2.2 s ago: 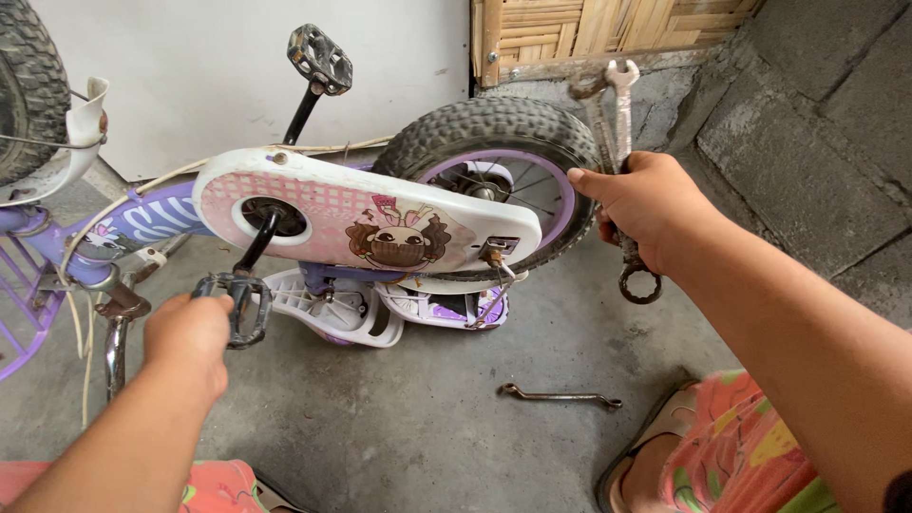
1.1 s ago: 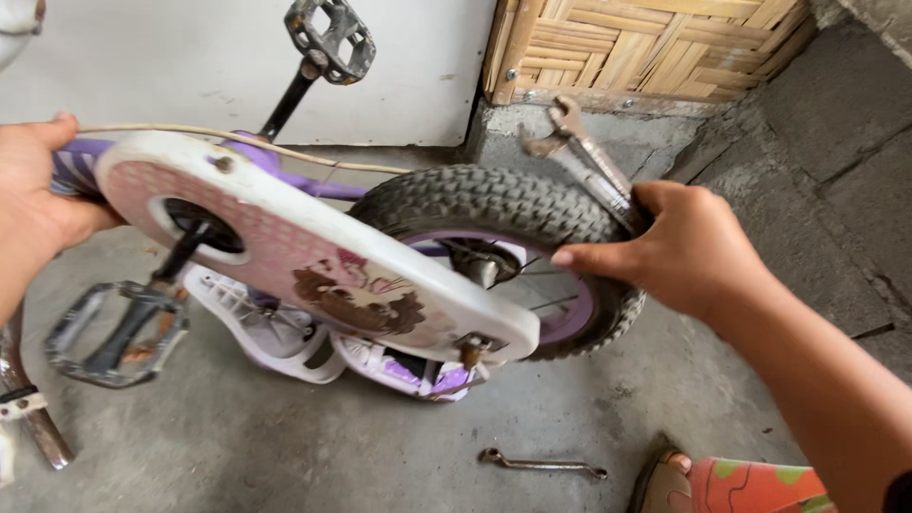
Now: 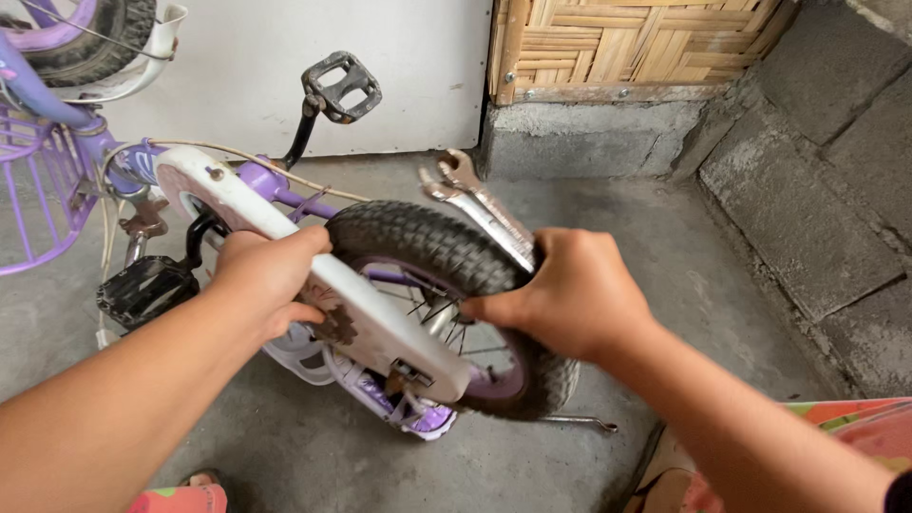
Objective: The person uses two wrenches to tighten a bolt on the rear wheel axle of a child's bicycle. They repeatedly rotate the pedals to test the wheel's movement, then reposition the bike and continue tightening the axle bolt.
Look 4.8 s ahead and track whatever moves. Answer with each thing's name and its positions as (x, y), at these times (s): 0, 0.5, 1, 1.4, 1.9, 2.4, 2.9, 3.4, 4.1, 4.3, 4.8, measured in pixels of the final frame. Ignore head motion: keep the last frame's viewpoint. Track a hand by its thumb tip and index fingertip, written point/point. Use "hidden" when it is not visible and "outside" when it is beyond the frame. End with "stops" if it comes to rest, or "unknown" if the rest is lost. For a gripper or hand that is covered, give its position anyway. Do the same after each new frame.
purple child's bicycle: (278, 221) (265, 280) (252, 290) (220, 307) (213, 301) (224, 294) (211, 293) (206, 239) (167, 188) (123, 192) (64, 198)
large dark combination wrench: (520, 256) (450, 343) (439, 373) (402, 430) (471, 334) (465, 360) (452, 306) (377, 41) outside outside outside
smaller silver combination wrench: (513, 228) (434, 324) (422, 346) (375, 406) (431, 284) (443, 313) (436, 241) hidden hidden hidden hidden
left hand: (325, 238)/(319, 248) (278, 290)/(250, 244) (249, 308)/(242, 294) (226, 330)/(214, 298) (228, 326)/(171, 291) (233, 319)/(76, 228) (216, 292)/(196, 262) (256, 269)/(154, 161) (266, 274)/(173, 224) (253, 289)/(150, 232) (237, 282)/(167, 215)
right hand: (470, 310)/(514, 284) (390, 383)/(470, 362) (401, 431)/(445, 371) outside/(411, 440) (427, 313)/(433, 321) (440, 338)/(438, 349) (394, 274)/(420, 293) (355, 20)/(387, 32) outside outside outside

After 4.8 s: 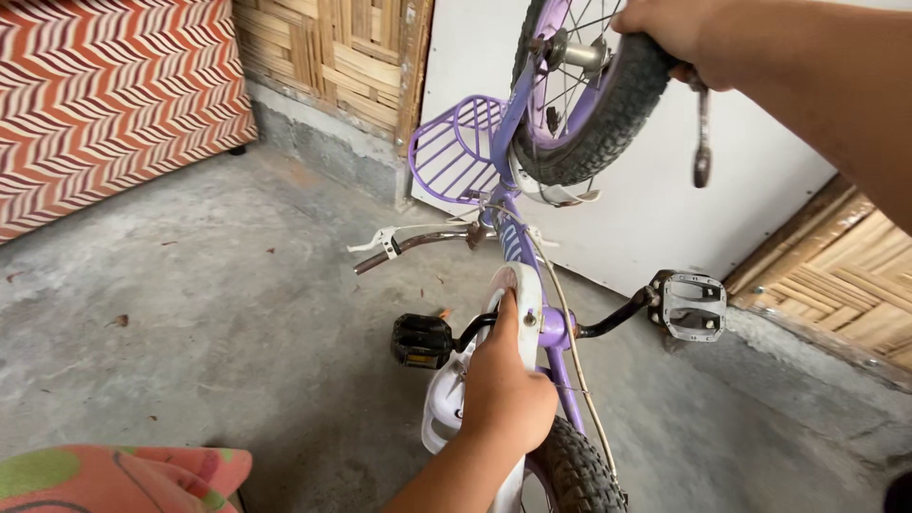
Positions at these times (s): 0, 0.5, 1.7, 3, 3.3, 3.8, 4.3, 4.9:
purple child's bicycle: (539, 313) (552, 332) (502, 386) outside stops
large dark combination wrench: (703, 93) (741, 126) (700, 497) outside outside outside outside outside
smaller silver combination wrench: hidden hidden (683, 426) (643, 479) (605, 506) outside outside outside
left hand: (525, 378)/(504, 293) (535, 380)/(523, 289) (489, 363)/(487, 309) (657, 425)/(656, 424) (659, 489)/(656, 494) outside outside outside
right hand: (617, 22)/(649, 51) (658, 50)/(691, 79) (671, 412)/(630, 418) outside outside outside outside outside

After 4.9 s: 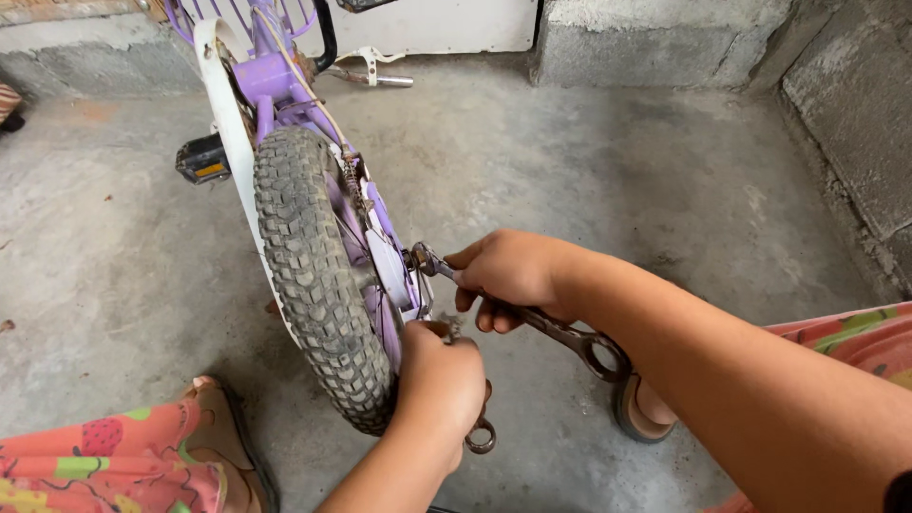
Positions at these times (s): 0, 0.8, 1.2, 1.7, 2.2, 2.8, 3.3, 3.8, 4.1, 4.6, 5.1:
purple child's bicycle: (292, 157) (292, 157) (292, 157) (268, 168) (274, 168) (276, 169) (270, 173) (271, 168) (279, 165) (278, 187) (275, 173)
large dark combination wrench: (524, 311) (474, 235) (462, 232) (428, 207) (490, 324) (501, 270) (461, 291) (481, 322) (464, 276) (457, 351) (473, 287)
smaller silver combination wrench: (467, 388) (472, 407) (376, 332) (297, 84) (278, 88) (276, 84) (276, 87) (273, 87) (283, 87) (216, 86) (155, 144)
left hand: (467, 353)/(453, 334) (464, 407)/(463, 351) (345, 354)/(367, 323) (305, 160)/(277, 116) (304, 146)/(278, 143) (300, 144)/(284, 142) (296, 146)/(268, 120) (296, 141)/(279, 136) (304, 143)/(283, 138) (241, 109)/(237, 142) (152, 146)/(176, 172)
right hand: (471, 283)/(439, 274) (431, 250)/(438, 261) (463, 117)/(436, 219) (407, 123)/(422, 126) (495, 312)/(465, 308) (523, 274)/(519, 278) (484, 316)/(504, 323) (526, 378)/(519, 339) (484, 299)/(479, 288) (488, 440)/(472, 357) (486, 294)/(473, 287)

